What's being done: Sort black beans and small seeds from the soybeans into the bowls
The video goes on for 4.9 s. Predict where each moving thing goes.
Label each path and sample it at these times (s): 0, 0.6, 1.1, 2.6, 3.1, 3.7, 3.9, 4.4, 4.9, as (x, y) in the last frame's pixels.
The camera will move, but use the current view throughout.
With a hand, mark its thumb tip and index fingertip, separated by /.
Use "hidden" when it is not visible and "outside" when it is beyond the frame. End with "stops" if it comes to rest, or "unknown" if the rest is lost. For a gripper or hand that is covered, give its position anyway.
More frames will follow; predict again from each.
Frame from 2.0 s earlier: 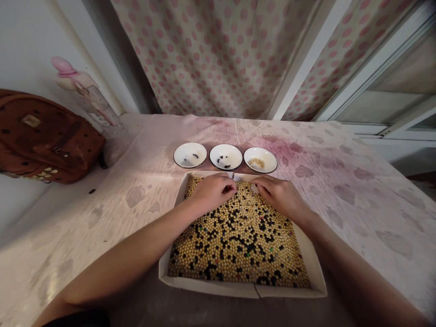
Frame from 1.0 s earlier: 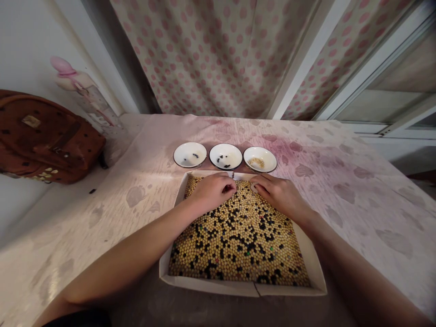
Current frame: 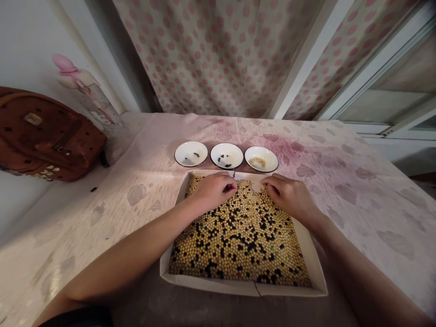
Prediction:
right hand: (269, 185)/(261, 185) (262, 189)/(264, 192) (259, 186)/(261, 190) (271, 177)/(265, 177) (261, 183)/(264, 184) (261, 184)/(262, 186) (264, 175)/(266, 177) (272, 168)/(270, 166) (270, 178)/(262, 177)

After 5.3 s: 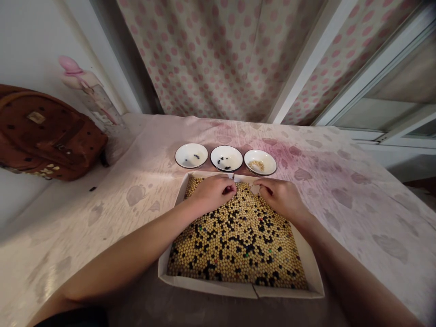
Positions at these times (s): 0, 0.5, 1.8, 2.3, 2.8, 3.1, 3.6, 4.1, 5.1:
left hand: (233, 192)/(235, 194) (233, 192)/(235, 194) (232, 191)/(235, 194) (233, 191)/(235, 194) (233, 192)/(236, 194) (232, 191)/(235, 194) (212, 183)/(215, 185) (179, 192)/(182, 186) (177, 188)/(181, 184)
right hand: (264, 187)/(253, 185) (258, 186)/(257, 188) (259, 189)/(259, 191) (260, 187)/(260, 189) (274, 171)/(272, 168) (274, 171)/(272, 170) (279, 172)/(274, 169) (282, 187)/(279, 180) (291, 185)/(284, 182)

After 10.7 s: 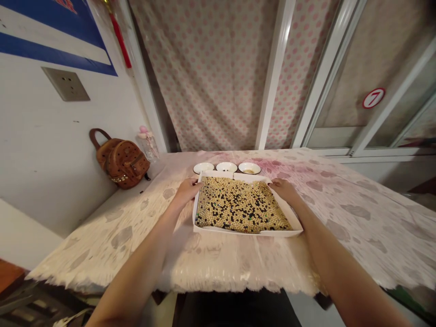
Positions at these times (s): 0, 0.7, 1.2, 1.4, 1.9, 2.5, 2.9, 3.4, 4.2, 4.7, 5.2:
left hand: (203, 184)/(204, 187) (200, 189)/(201, 194) (245, 202)/(240, 188) (247, 202)/(242, 188) (236, 200)/(228, 187) (249, 197)/(241, 185) (247, 202)/(238, 188) (252, 206)/(245, 191) (251, 201)/(242, 189) (252, 204)/(244, 189) (241, 195)/(233, 184)

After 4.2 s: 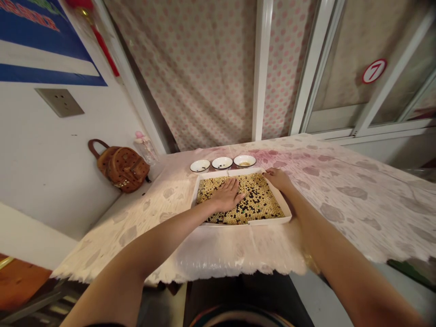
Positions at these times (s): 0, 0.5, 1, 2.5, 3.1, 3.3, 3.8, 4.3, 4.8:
left hand: (246, 193)/(238, 181) (246, 195)/(240, 182) (236, 188)/(229, 178) unknown

